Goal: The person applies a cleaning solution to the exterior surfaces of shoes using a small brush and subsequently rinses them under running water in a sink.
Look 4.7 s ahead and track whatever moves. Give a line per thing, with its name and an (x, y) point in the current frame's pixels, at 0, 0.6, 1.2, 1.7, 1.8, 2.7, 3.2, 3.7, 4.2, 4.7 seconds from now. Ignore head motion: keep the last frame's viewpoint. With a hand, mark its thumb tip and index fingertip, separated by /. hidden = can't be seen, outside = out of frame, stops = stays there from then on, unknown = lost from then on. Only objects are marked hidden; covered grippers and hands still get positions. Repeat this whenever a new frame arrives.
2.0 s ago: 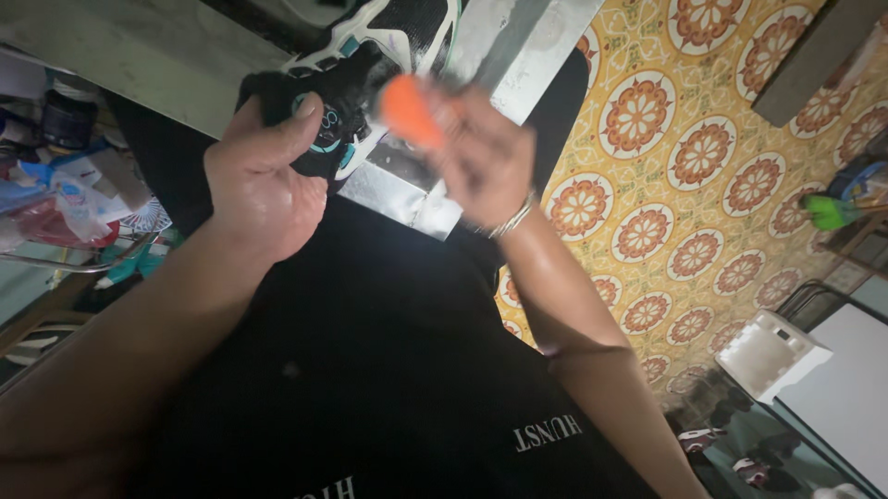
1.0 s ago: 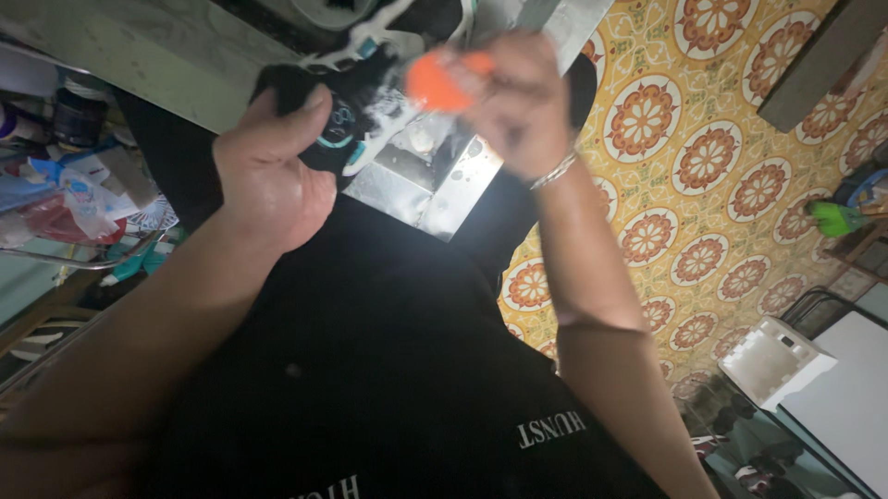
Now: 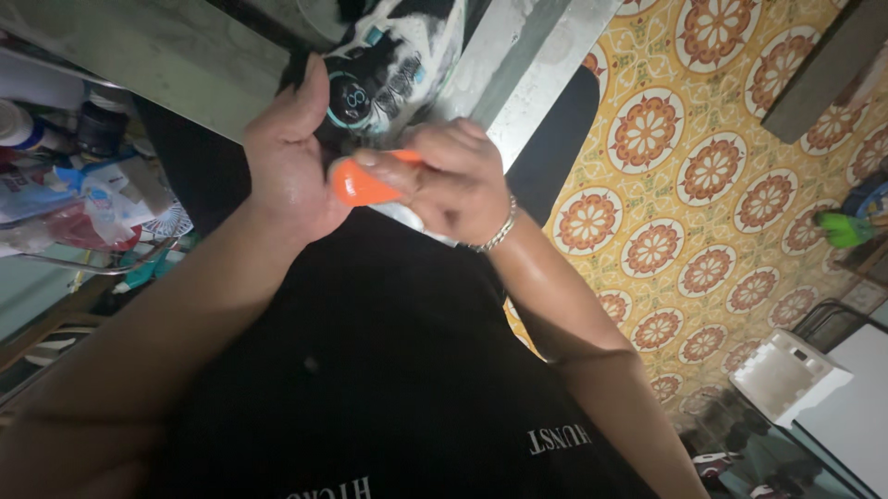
black, white and teal sneaker: (386, 67) (386, 68) (385, 55) (377, 63) (386, 49) (389, 56) (386, 68) (388, 72) (373, 68) (271, 29)
orange scrub brush: (375, 177) (391, 158) (376, 179) (427, 95) (382, 163) (388, 165) (428, 112) (470, 76) (420, 109) (437, 90)
left hand: (310, 59)/(363, 56) (305, 59)/(376, 56) (305, 60)/(372, 48) (305, 67)/(373, 59) (304, 59)/(370, 56) (301, 62)/(360, 57) (300, 63)/(367, 51) (301, 75)/(365, 65) (269, 79)/(340, 72) (123, 8)/outside
right hand: (409, 164)/(404, 136) (429, 156)/(402, 139) (402, 173)/(395, 138) (419, 125)/(426, 75) (412, 149)/(404, 110) (414, 157)/(408, 127) (416, 122)/(419, 96) (440, 108)/(444, 71) (441, 94)/(444, 58) (364, 32)/(357, 18)

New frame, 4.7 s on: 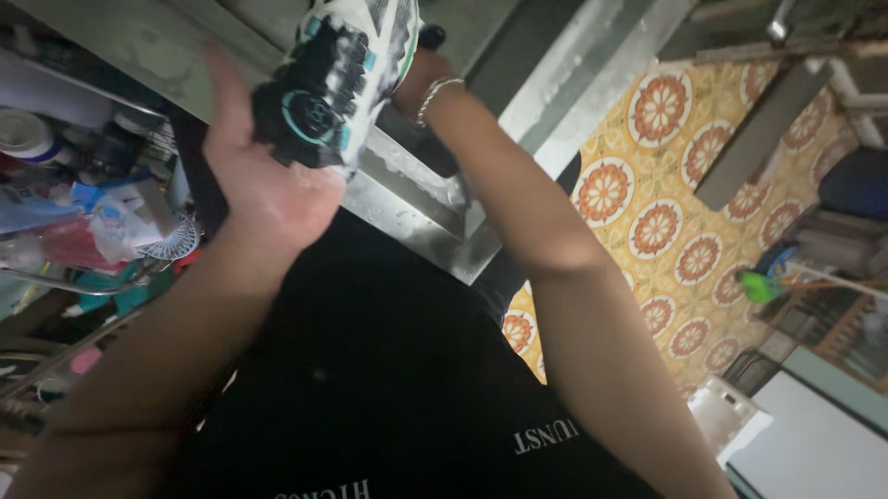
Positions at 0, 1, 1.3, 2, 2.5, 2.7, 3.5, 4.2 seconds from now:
black, white and teal sneaker: (340, 80) (398, 121) (409, 119) (421, 126) (425, 128) (428, 125) (436, 122) (437, 132)
orange scrub brush: (465, 142) (503, 113) (488, 133) (473, 156) (498, 158) (460, 185) (450, 188) (517, 143)
left hand: (218, 51)/(342, 47) (438, 210)/(441, 195) (435, 205)/(437, 201) (436, 226)/(438, 221) (437, 233)/(448, 211) (437, 233)/(446, 202) (447, 225)/(459, 202) (439, 227)/(454, 198)
right hand: (388, 84)/(382, 72) (513, 154)/(523, 101) (467, 164)/(497, 117) (473, 181)/(482, 167) (479, 170)/(489, 156) (468, 200)/(478, 192) (448, 208)/(465, 170) (497, 164)/(516, 129)

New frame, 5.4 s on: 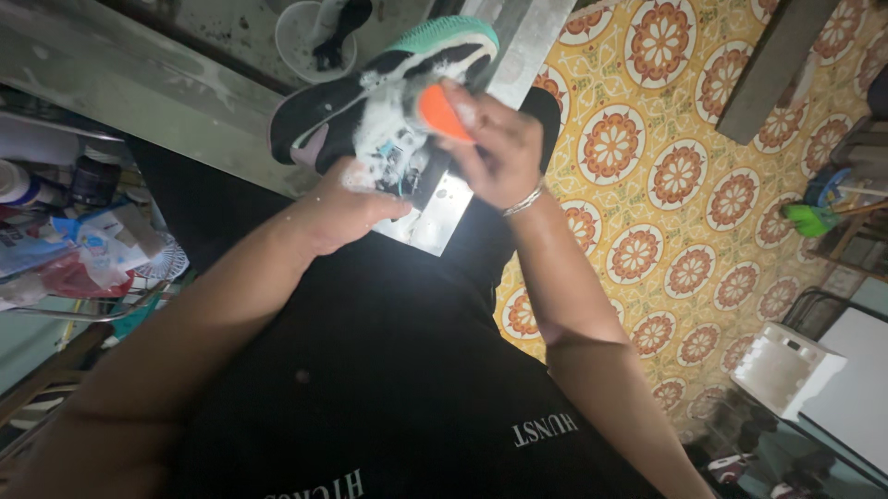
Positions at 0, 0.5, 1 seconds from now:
black, white and teal sneaker: (382, 105) (381, 103) (379, 83)
orange scrub brush: (445, 114) (424, 122) (409, 156)
right hand: (426, 156)/(429, 123) (421, 160)/(416, 109) (405, 175)/(419, 126)

